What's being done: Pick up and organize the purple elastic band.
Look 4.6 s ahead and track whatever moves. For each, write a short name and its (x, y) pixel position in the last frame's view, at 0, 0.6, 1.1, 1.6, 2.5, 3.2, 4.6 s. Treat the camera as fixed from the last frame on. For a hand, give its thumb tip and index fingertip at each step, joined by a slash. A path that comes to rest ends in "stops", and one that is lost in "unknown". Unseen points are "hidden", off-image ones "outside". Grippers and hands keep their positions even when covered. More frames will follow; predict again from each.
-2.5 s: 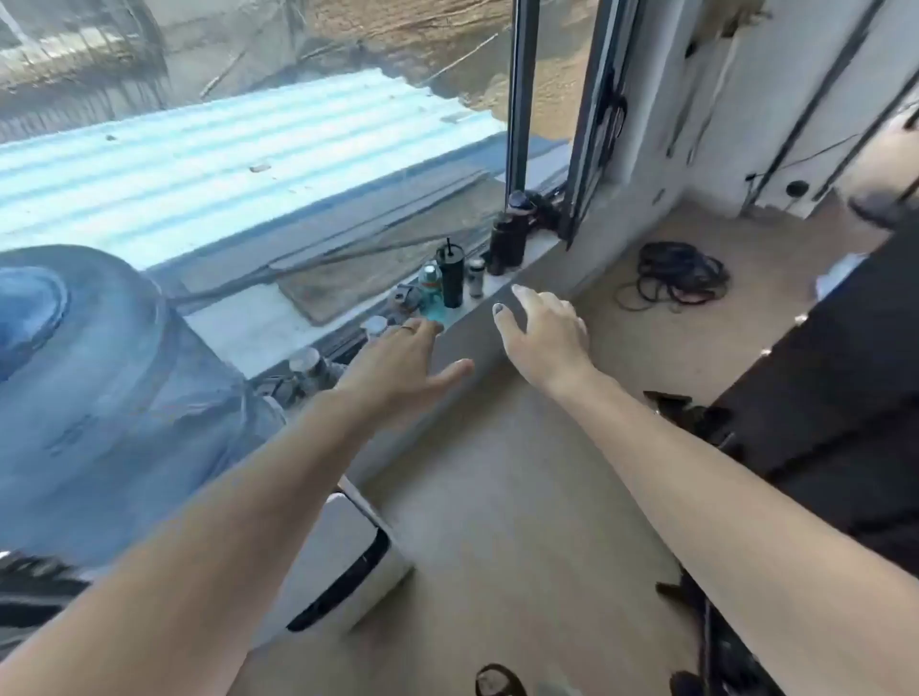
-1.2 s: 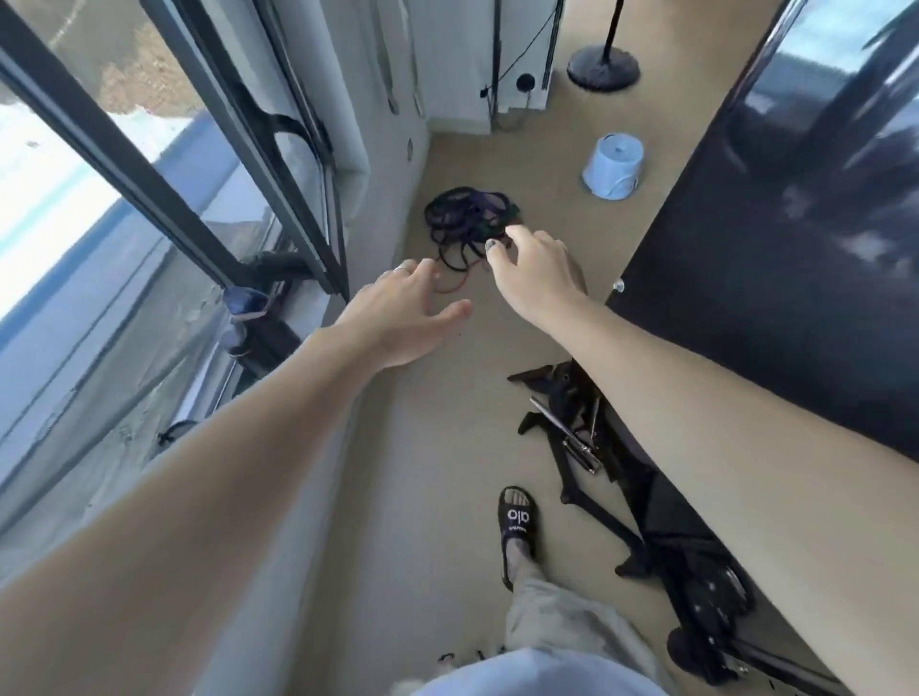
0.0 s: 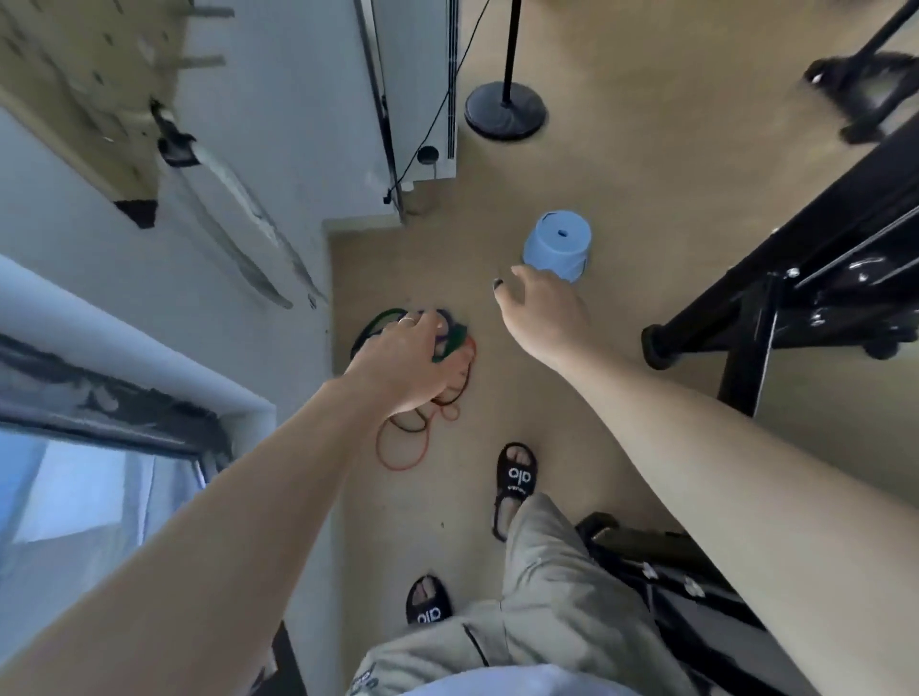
purple elastic band: (424, 340) (424, 340) (424, 340) (424, 340) (424, 340) (400, 339) (428, 278)
left hand: (469, 345)/(442, 323) (520, 128)/(493, 127) (467, 81)/(442, 89) (405, 139)/(386, 159) (438, 298)/(430, 312) (437, 296)/(426, 309) (443, 244)/(444, 253)
right hand: (501, 281)/(513, 270) (526, 104)/(540, 111) (477, 54)/(490, 54) (388, 118)/(397, 131) (437, 296)/(431, 309) (435, 301)/(430, 305) (422, 239)/(414, 237)

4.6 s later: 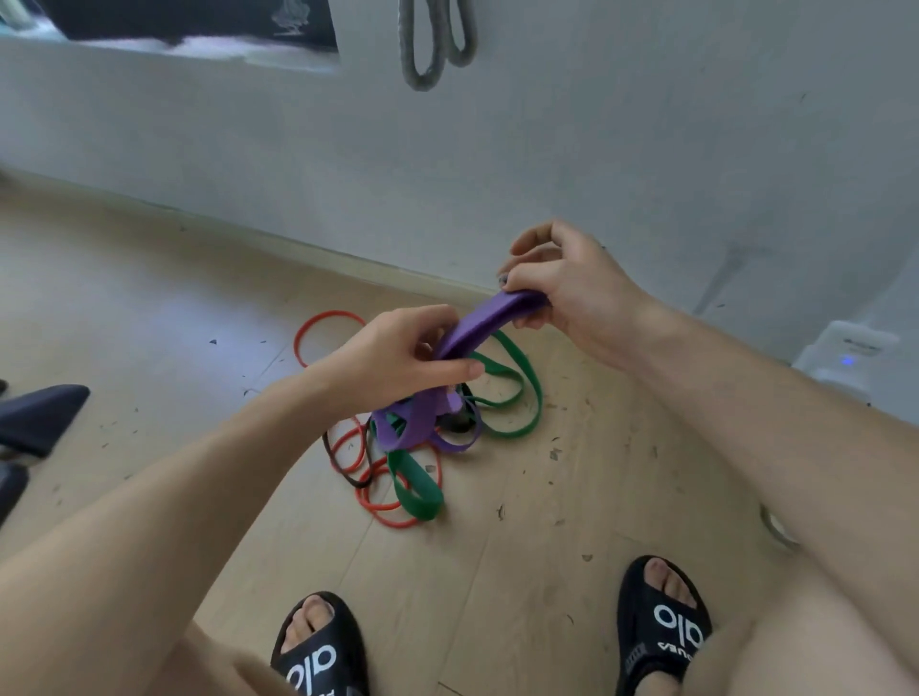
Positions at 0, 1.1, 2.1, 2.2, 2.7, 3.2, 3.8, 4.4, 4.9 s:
purple elastic band: (457, 352) (451, 373) (469, 376) (475, 378) (545, 368) (557, 374) (548, 356) (529, 354) (523, 352)
left hand: (487, 366)/(459, 358) (493, 376)/(477, 357) (511, 372)/(500, 358) (516, 376)/(500, 363) (575, 387)/(557, 371) (593, 398)/(581, 384) (562, 395)/(549, 374) (571, 385)/(545, 360) (559, 395)/(529, 370)
right hand: (508, 285)/(514, 258) (478, 307)/(487, 321) (477, 300)/(490, 341) (484, 303)/(498, 340) (581, 317)/(586, 324) (592, 348)/(607, 400) (613, 304)/(652, 341) (552, 321)/(592, 340) (610, 340)/(599, 322)

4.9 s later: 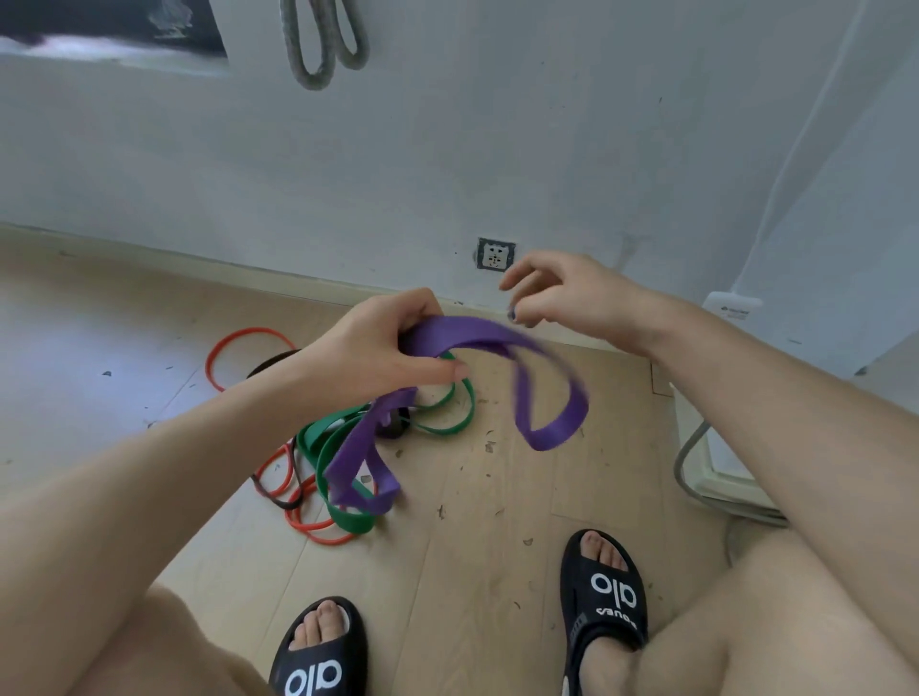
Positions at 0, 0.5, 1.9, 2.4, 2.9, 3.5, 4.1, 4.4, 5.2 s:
purple elastic band: (438, 339) (430, 346) (453, 317) (444, 316) (435, 351) (434, 331) (440, 291) (448, 317) (455, 309)
left hand: (467, 369)/(437, 349) (455, 358)/(455, 329) (477, 359)/(437, 336) (466, 337)/(445, 341) (473, 336)/(439, 348) (474, 360)/(451, 340) (432, 350)/(414, 335) (421, 378)/(426, 351) (396, 362)/(422, 348)
right hand: (513, 314)/(502, 299) (401, 284)/(412, 300) (461, 234)/(486, 254) (469, 241)/(501, 282) (426, 302)/(444, 319) (428, 300)/(469, 339) (495, 220)/(520, 260) (495, 250)/(507, 274) (457, 253)/(480, 272)

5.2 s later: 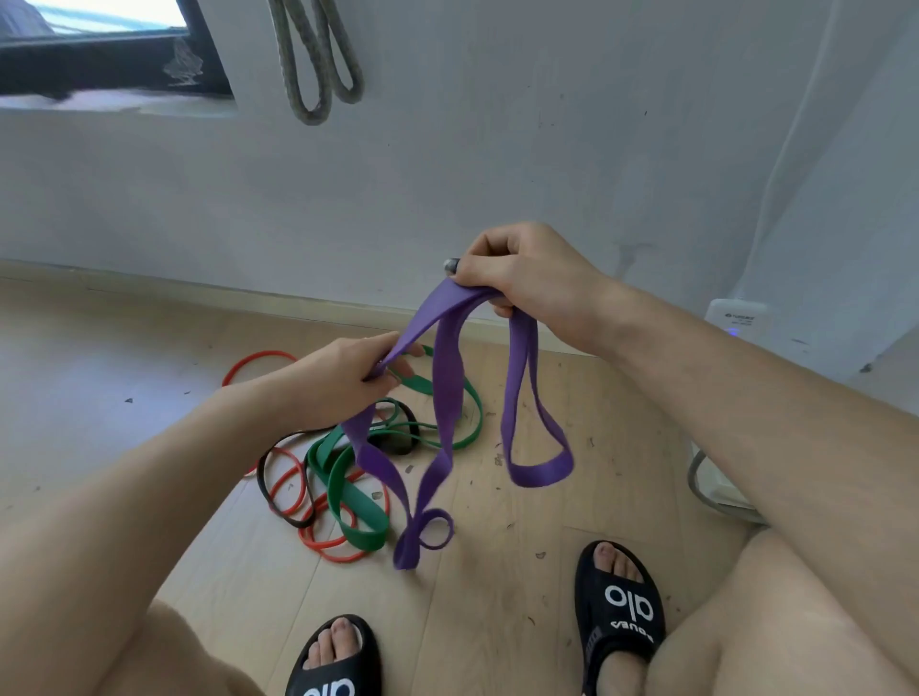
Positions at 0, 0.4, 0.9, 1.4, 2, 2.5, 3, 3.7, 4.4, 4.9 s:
purple elastic band: (448, 323) (445, 326) (442, 318) (439, 312) (442, 309) (429, 329) (445, 330) (438, 342) (448, 322) (470, 309)
left hand: (395, 377)/(420, 363) (439, 390)/(447, 350) (443, 358)/(443, 347) (459, 356)/(448, 349) (443, 326)/(439, 319) (468, 369)/(441, 356) (440, 358)/(423, 354) (401, 383)/(434, 377) (476, 361)/(439, 339) (429, 357)/(403, 358)
right hand: (445, 270)/(467, 287) (451, 257)/(471, 274) (466, 240)/(477, 260) (465, 242)/(474, 241) (492, 283)/(485, 327) (414, 265)/(442, 261) (432, 277)/(470, 328) (430, 300)/(459, 316) (423, 290)/(458, 317) (475, 285)/(500, 298)

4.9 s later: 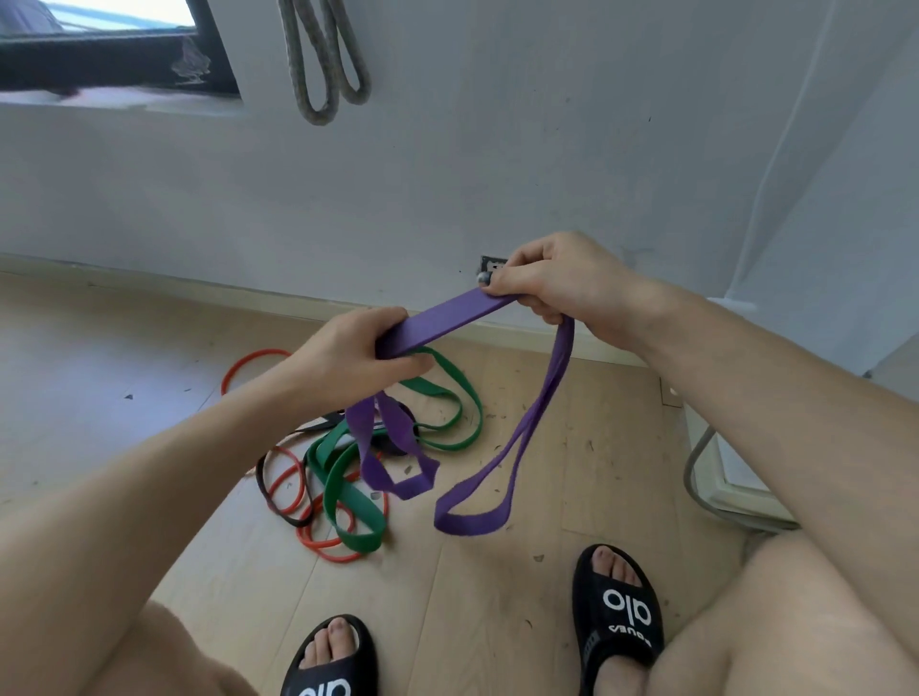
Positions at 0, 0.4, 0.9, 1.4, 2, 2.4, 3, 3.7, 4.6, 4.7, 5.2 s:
purple elastic band: (474, 309) (478, 310) (454, 353) (478, 319) (492, 376) (499, 368) (513, 337) (513, 327) (496, 310) stops
left hand: (432, 356)/(406, 357) (420, 346)/(404, 349) (467, 363)/(459, 356) (398, 399)/(403, 377) (425, 354)/(419, 359) (411, 395)/(409, 378) (437, 425)/(443, 382) (338, 365)/(356, 363) (317, 345)/(339, 380) (317, 338)/(349, 396) (337, 408)/(321, 397)
right hand: (479, 285)/(504, 298) (502, 291)/(513, 304) (414, 306)/(423, 352) (463, 301)/(479, 296) (419, 329)/(445, 348) (441, 345)/(451, 361) (457, 307)/(469, 332) (475, 325)/(505, 337) (479, 300)/(488, 308) (480, 293)/(489, 303) (492, 295)/(499, 305)

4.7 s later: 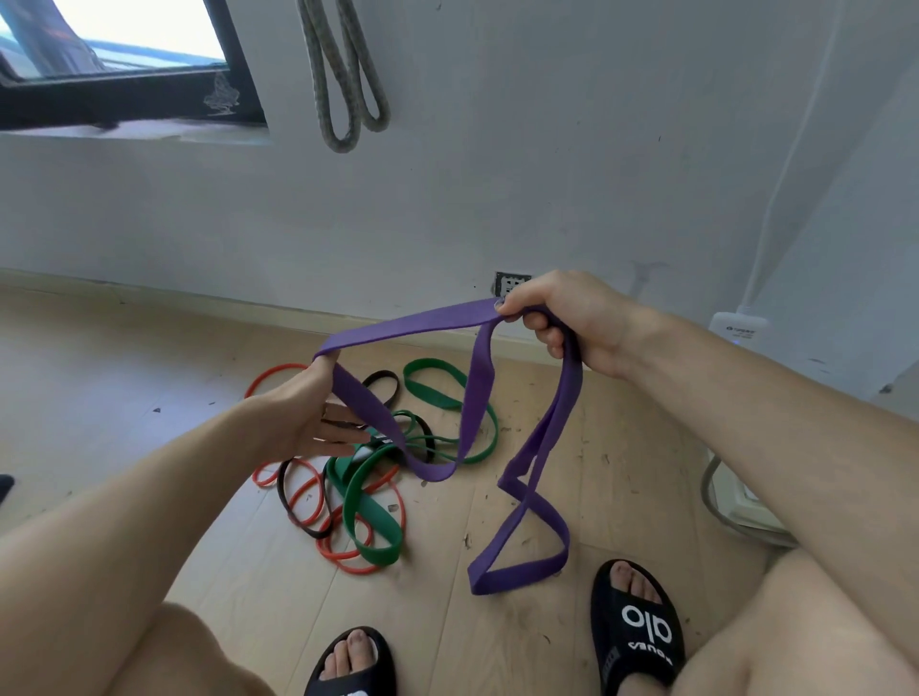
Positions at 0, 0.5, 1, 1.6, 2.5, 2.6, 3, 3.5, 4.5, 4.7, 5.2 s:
purple elastic band: (510, 323) (509, 327) (514, 326) (508, 383) (485, 361) (483, 368) (477, 364) (482, 357) (484, 357) (481, 355) (478, 326)
left hand: (340, 354)/(369, 410) (359, 421)/(343, 411) (339, 431)/(332, 414) (466, 395)/(468, 379) (441, 410)/(440, 374) (459, 415)/(451, 385) (441, 372)/(448, 359) (444, 412)/(443, 390) (449, 396)/(443, 386) (455, 410)/(452, 393) (465, 389)/(456, 384)
right hand: (496, 311)/(506, 321) (508, 313)/(515, 323) (505, 318)/(516, 327) (482, 412)/(471, 391) (488, 393)/(475, 365) (488, 396)/(470, 368) (500, 416)/(484, 379) (490, 387)/(478, 360) (514, 385)/(511, 370) (496, 371)/(487, 357) (464, 338)/(459, 310)

